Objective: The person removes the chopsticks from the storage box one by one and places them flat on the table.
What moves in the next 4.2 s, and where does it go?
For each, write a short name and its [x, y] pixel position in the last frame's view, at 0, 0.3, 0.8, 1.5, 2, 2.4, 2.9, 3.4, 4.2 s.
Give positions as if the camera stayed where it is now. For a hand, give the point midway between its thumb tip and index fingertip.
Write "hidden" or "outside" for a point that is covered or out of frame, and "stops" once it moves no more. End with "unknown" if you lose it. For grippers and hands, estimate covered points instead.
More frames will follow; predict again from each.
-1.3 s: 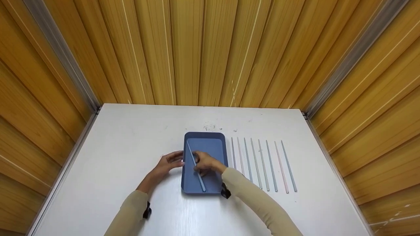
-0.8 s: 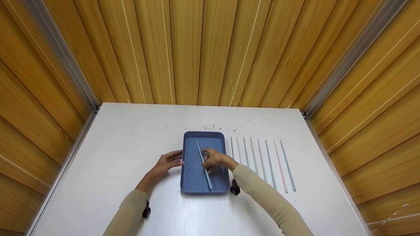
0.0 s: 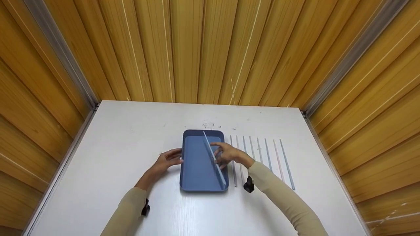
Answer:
light blue chopstick: [214, 158] [220, 157] [232, 157] [260, 157] [280, 160] [290, 162] [299, 167] stops
right hand: [216, 156] [221, 154] [234, 153] [263, 153] [283, 156] [293, 159] [301, 164] stops

